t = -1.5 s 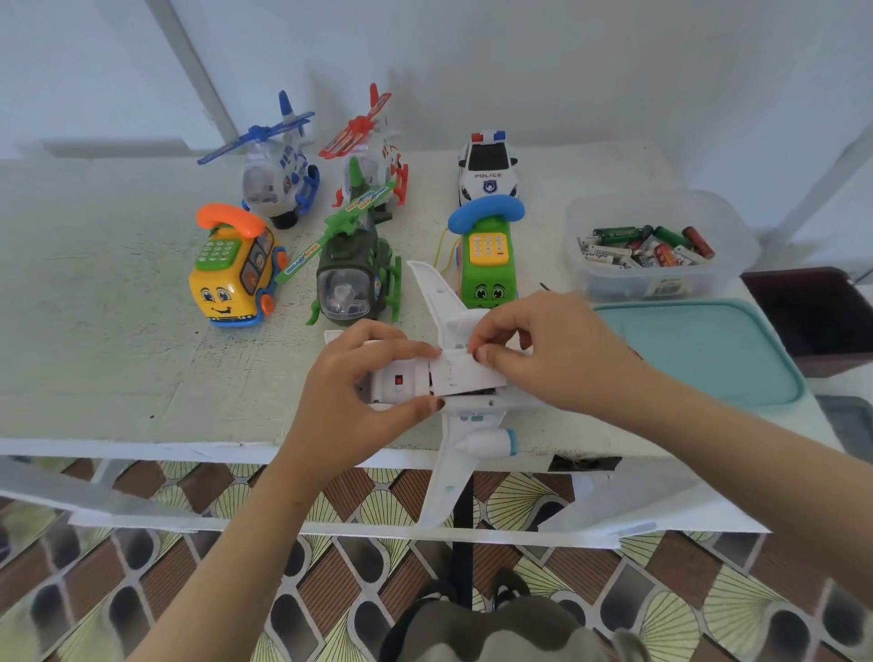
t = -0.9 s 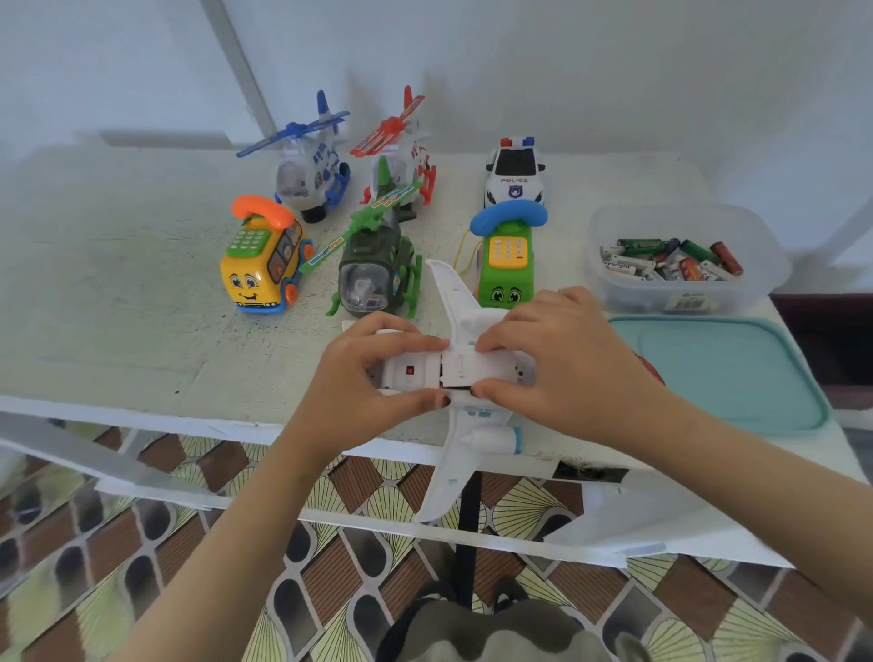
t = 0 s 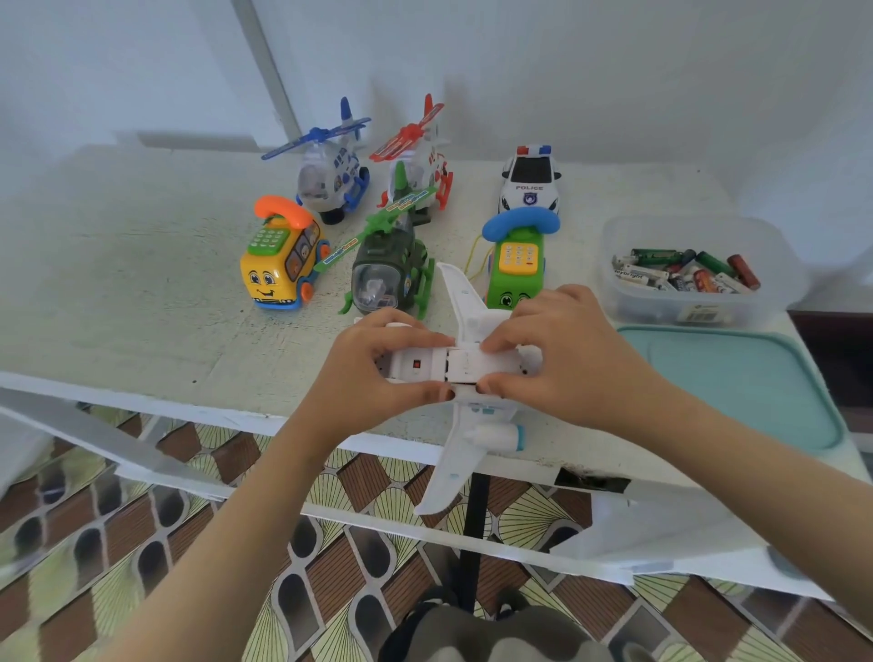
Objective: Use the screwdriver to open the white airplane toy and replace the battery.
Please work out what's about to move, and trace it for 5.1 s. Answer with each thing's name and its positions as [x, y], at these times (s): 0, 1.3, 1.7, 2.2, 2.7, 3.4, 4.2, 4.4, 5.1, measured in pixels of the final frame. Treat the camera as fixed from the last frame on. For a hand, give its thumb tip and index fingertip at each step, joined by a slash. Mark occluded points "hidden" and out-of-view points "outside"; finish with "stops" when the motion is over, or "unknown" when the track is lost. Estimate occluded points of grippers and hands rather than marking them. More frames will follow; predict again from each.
white battery cover: [477, 363] [475, 366] [475, 367] [475, 368] [477, 360] [518, 347] [487, 364] [476, 369] [470, 369]
left hand: [456, 386]/[452, 338] [453, 390]/[445, 309] [454, 390]/[445, 316] [451, 390]/[438, 346] [454, 391]/[438, 347] [455, 359]/[435, 347] [442, 409]/[434, 350] [438, 403]/[432, 354] [448, 401]/[431, 355]
right hand: [468, 377]/[475, 344] [475, 385]/[485, 355] [472, 379]/[485, 360] [477, 377]/[488, 359] [476, 373]/[488, 346] [518, 366]/[522, 349] [484, 379]/[496, 350] [478, 385]/[487, 354] [466, 380]/[476, 357]

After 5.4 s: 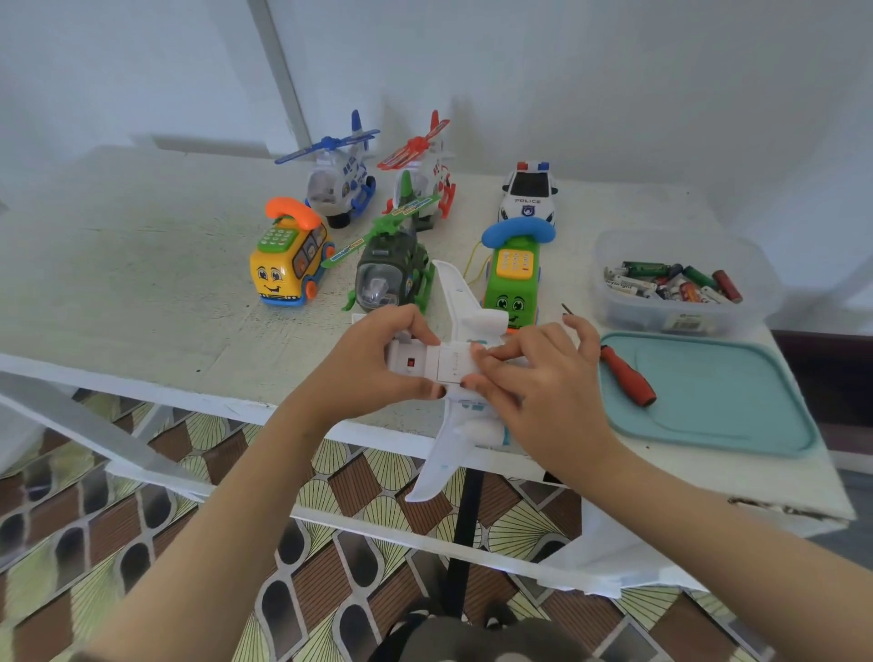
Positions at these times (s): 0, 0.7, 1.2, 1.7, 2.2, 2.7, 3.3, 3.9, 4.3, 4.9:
white battery cover: [461, 363] [481, 363] stops
red-handled screwdriver: [614, 362] [614, 362] [614, 362] [614, 362] [631, 351] [603, 345] [573, 357] [558, 343] [547, 335] [537, 327]
left hand: [441, 390]/[429, 349] [454, 361]/[430, 346] [453, 366]/[430, 351] [453, 361]/[430, 346] [453, 406]/[434, 351] [435, 404]/[430, 352] stops
right hand: [469, 367]/[476, 353] [611, 342]/[613, 333] [488, 378]/[483, 346] [564, 330]/[566, 302] [621, 354]/[641, 353] [563, 315]/[569, 260] [553, 329]/[550, 288] [559, 303]/[562, 203] [556, 273]/[566, 196] [565, 278]/[560, 194]

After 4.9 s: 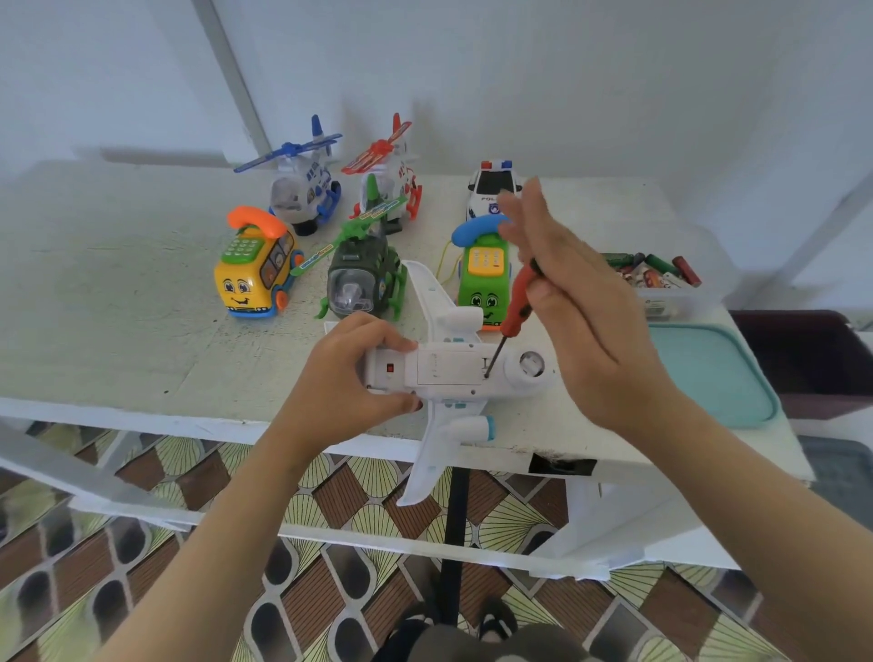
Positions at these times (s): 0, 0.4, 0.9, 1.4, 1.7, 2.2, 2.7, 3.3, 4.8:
white toy airplane: [442, 371] [444, 371] [443, 370] [443, 369] [443, 371] [442, 370] [436, 370] [431, 369] [144, 161]
red-handled screwdriver: [514, 317] [506, 318] [498, 311] [489, 308] [499, 309] [509, 313] [593, 277] [623, 353] hidden
left hand: [421, 401]/[413, 351] [420, 400]/[411, 350] [422, 401]/[411, 352] [422, 398]/[413, 350] [422, 397]/[413, 349] [422, 399]/[414, 351] [425, 402]/[415, 351] [419, 404]/[413, 348] [27, 163]/[37, 116]
right hand: [536, 271]/[525, 189] [507, 269]/[519, 178] [504, 269]/[479, 200] [488, 262]/[460, 211] [510, 255]/[485, 201] [521, 265]/[498, 192] [624, 228]/[614, 242] [634, 369]/[636, 349] [55, 192]/[87, 173]

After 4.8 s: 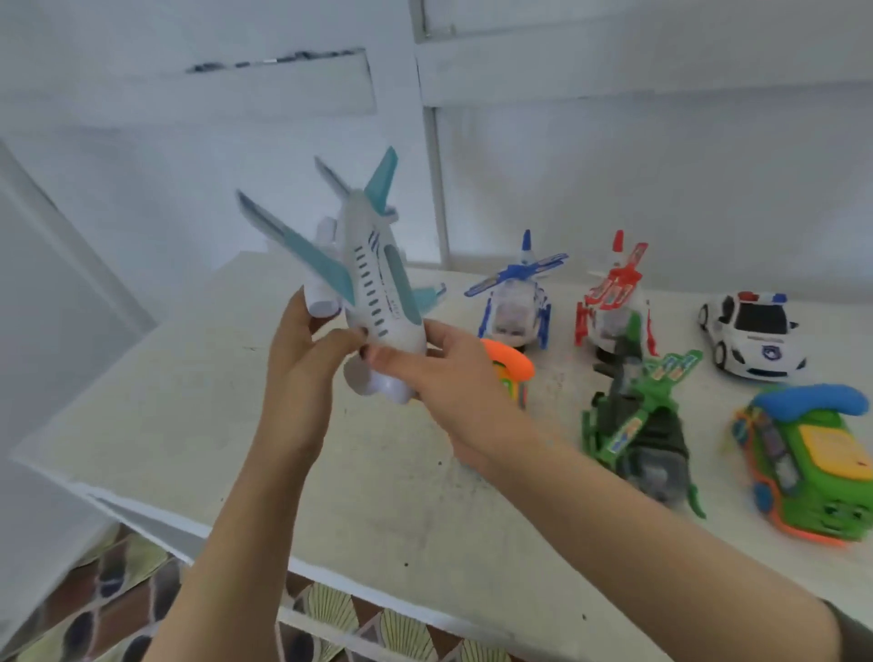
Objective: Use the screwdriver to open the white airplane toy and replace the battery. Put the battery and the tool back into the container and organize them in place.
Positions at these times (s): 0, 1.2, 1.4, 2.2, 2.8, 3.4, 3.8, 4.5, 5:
white toy airplane: [375, 280] [397, 344] [396, 342] [371, 340] [371, 340] [371, 340] [371, 340] hidden hidden
left hand: [352, 326]/[362, 274] [365, 349]/[356, 343] [369, 343]/[356, 344] [504, 302]/[486, 267] [519, 418]/[493, 331] [639, 358]/[618, 280] outside outside outside
right hand: [366, 353]/[379, 322] [354, 376]/[375, 348] [356, 378]/[375, 345] [565, 370]/[537, 364] [621, 444]/[636, 364] outside outside outside outside

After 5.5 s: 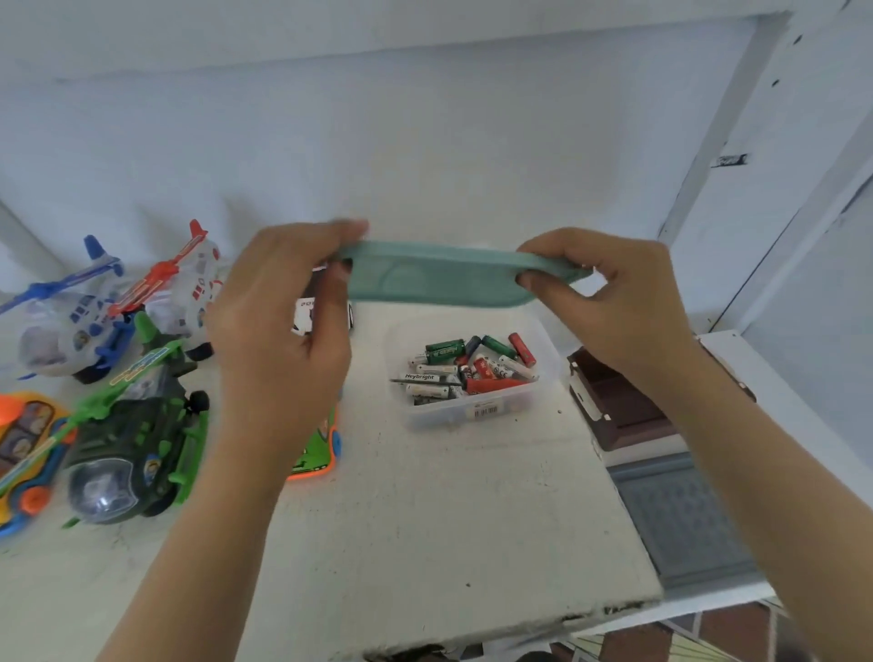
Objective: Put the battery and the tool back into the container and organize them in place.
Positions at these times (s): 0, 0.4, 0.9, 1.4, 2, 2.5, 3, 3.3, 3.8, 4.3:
teal container lid: [457, 274] [462, 350] [464, 352] [468, 351] [483, 400] [491, 409] [494, 408] [496, 407] [493, 408] [488, 411]
clear plastic container of batteries: [471, 367] [471, 367] [471, 367] [473, 399] [488, 451] [496, 461] [498, 462] [499, 460] [498, 461] [493, 465]
left hand: [318, 261]/[343, 220] [359, 383]/[378, 369] [398, 385]/[383, 336] [392, 355]/[374, 333] [395, 406]/[383, 378] [395, 385]/[403, 371] [395, 383]/[415, 388] [394, 381]/[415, 391] [394, 378]/[414, 387] [408, 350]/[412, 379]
right hand: [529, 271]/[512, 259] [522, 367]/[486, 338] [522, 352]/[515, 303] [541, 329]/[554, 370] [563, 383]/[586, 421] [554, 394]/[586, 430] [571, 374]/[594, 437] [552, 326]/[552, 382] [544, 336]/[552, 368] [518, 375]/[529, 333]

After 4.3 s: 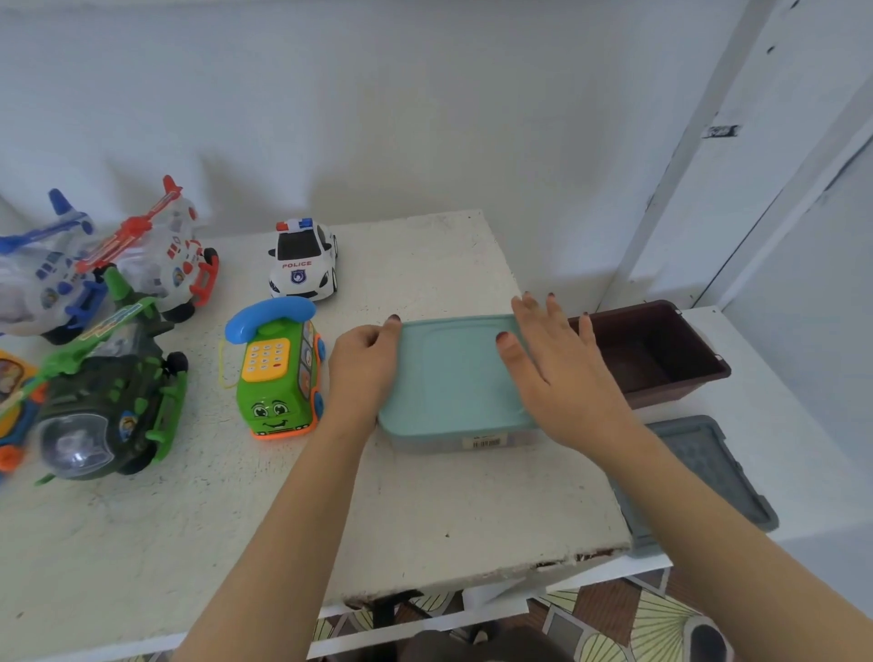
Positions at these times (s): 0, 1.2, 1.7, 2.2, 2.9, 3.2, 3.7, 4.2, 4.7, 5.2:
teal container lid: [471, 374] [470, 378] [468, 377] [467, 375] [468, 377] [491, 353] [646, 254] [656, 321] [626, 363] [646, 339]
clear plastic container of batteries: [475, 424] [474, 429] [470, 428] [460, 420] [465, 411] [491, 387] [649, 288] [659, 333] [627, 367] [647, 343]
left hand: [392, 312]/[396, 341] [430, 347]/[421, 314] [435, 352]/[426, 323] [419, 354]/[395, 319] [384, 360]/[387, 389] [409, 332]/[406, 366] [573, 249]/[568, 263] [630, 339]/[623, 335] [615, 370]/[590, 376] [606, 361]/[591, 341]
right hand: [501, 335]/[514, 296] [502, 343]/[501, 302] [495, 335]/[499, 314] [439, 382]/[451, 333] [563, 356]/[572, 399] [587, 324]/[601, 370] [727, 256]/[717, 271] [715, 325]/[701, 321] [676, 369]/[669, 369] [702, 355]/[699, 339]

